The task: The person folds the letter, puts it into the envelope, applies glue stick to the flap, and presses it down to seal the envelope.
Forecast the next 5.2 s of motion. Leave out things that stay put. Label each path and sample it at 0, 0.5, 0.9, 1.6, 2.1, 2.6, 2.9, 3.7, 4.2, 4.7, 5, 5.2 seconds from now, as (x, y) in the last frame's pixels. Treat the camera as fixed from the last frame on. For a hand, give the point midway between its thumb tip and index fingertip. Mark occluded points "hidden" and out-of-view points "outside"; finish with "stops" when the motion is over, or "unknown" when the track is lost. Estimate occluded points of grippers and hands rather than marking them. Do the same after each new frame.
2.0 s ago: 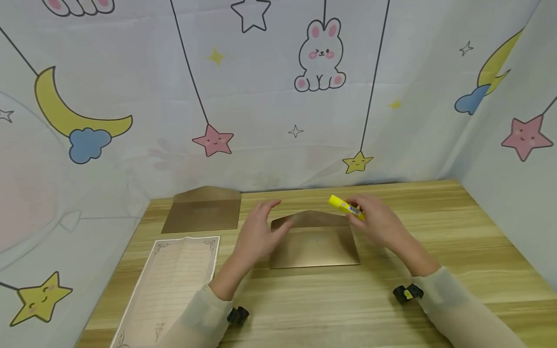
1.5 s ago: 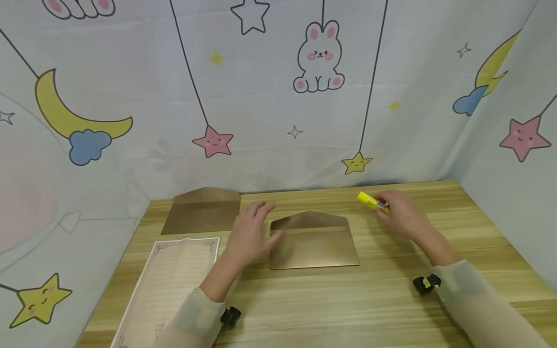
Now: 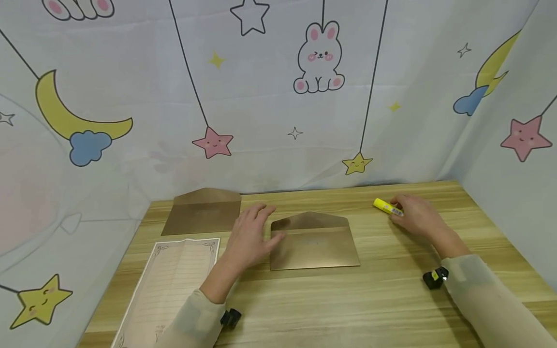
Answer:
left hand: (275, 220) (275, 220) (274, 220) (274, 213) (276, 218) (274, 220) (274, 221) (276, 235) (280, 242) (280, 243) stops
right hand: (383, 209) (383, 209) (383, 208) (349, 204) (331, 215) (331, 218) (331, 217) (334, 231) (327, 237) (304, 244) (306, 245) (313, 245)

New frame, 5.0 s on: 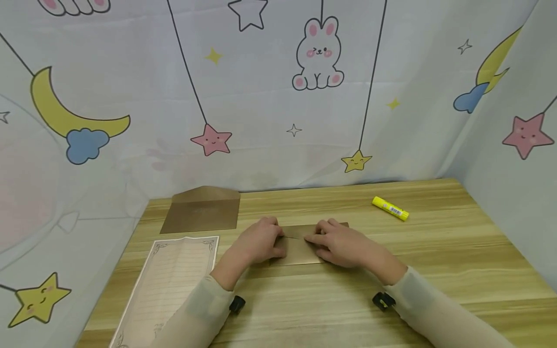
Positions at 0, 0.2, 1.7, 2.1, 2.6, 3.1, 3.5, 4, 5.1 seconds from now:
gold-brown envelope: (308, 245) (310, 245) (320, 243) (313, 243) (312, 243) (311, 237) (310, 224) (308, 208) (308, 205)
left hand: (279, 244) (280, 245) (314, 248) (292, 250) (279, 250) (276, 249) (276, 237) (276, 221) (244, 218)
right hand: (305, 243) (312, 243) (327, 240) (327, 240) (331, 244) (338, 246) (335, 234) (330, 216) (334, 211)

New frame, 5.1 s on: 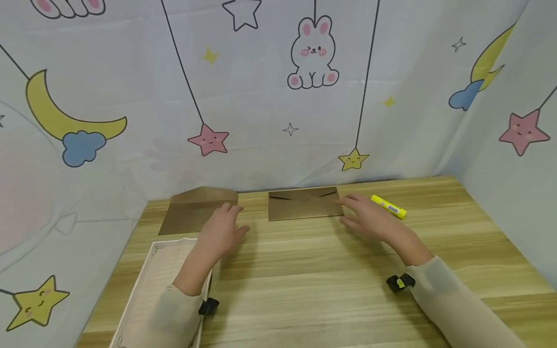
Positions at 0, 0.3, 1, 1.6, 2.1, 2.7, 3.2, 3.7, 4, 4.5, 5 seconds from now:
cream lined letter paper: (164, 288) (164, 288) (173, 293) (173, 290) (186, 274) (256, 238) (293, 229) (304, 224) (306, 218) (306, 215) (301, 219)
left hand: (241, 218) (197, 227) (163, 259) (151, 255) (165, 226) (223, 201) (259, 195) (265, 198) (273, 205) (277, 215) (269, 209)
right hand: (332, 210) (333, 213) (335, 220) (334, 221) (334, 216) (329, 208) (316, 204) (323, 204) (326, 201) (330, 189) (323, 200)

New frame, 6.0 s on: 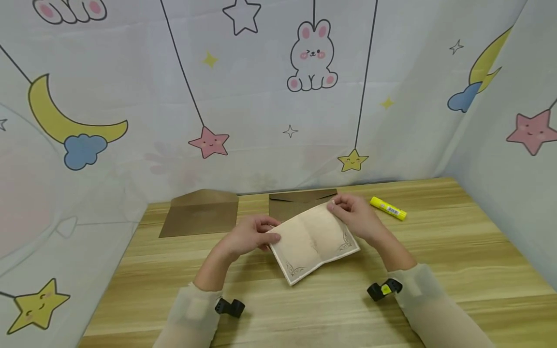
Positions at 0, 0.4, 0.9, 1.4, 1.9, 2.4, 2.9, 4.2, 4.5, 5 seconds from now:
cream lined letter paper: (313, 242) (309, 261) (296, 228) (305, 220) (306, 222) (305, 227) (305, 229) (295, 216) (302, 223) (307, 230)
left hand: (277, 232) (291, 239) (276, 219) (280, 219) (276, 216) (278, 215) (284, 213) (275, 206) (287, 213) (297, 220)
right hand: (322, 207) (311, 217) (318, 206) (318, 210) (320, 208) (320, 211) (308, 211) (317, 205) (308, 213) (303, 216)

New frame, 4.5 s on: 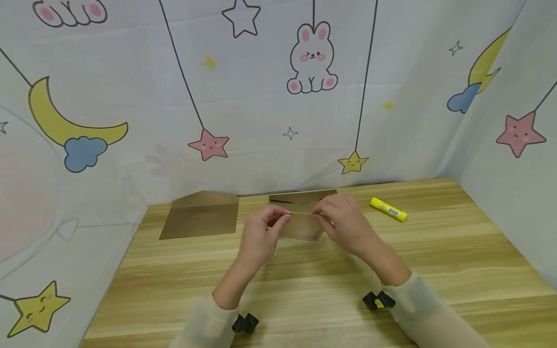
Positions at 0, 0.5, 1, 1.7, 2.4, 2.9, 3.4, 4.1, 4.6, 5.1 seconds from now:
cream lined letter paper: (301, 226) (306, 233) (315, 219) (306, 235) (292, 205) (302, 210) (307, 208) (325, 213) stops
left hand: (287, 216) (296, 223) (291, 225) (296, 225) (264, 208) (278, 217) (263, 212) (193, 207) (178, 217) (185, 223)
right hand: (308, 216) (302, 219) (316, 206) (299, 222) (320, 195) (309, 211) (315, 207) (331, 208) (334, 210) (334, 212)

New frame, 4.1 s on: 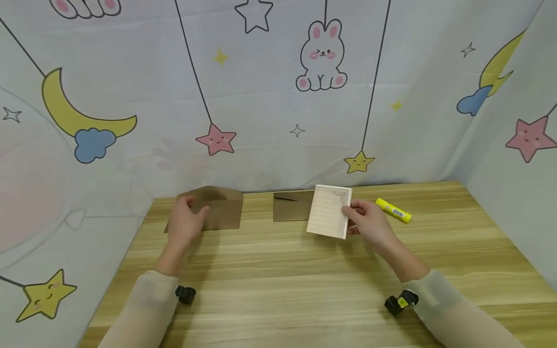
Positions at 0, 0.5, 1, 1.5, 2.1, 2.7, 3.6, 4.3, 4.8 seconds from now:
gold-brown envelope: (209, 211) (208, 210) (215, 219) (237, 243) (250, 255) (248, 253) (250, 225) (291, 214) (301, 219)
cream lined letter paper: (330, 212) (331, 214) (332, 215) (330, 217) (329, 218) (328, 217) (324, 213) (323, 196) (326, 209)
left hand: (198, 202) (183, 212) (190, 218) (211, 231) (218, 247) (215, 245) (220, 208) (261, 190) (272, 196)
right hand: (336, 207) (339, 209) (339, 211) (338, 213) (336, 214) (335, 213) (332, 208) (330, 191) (329, 200)

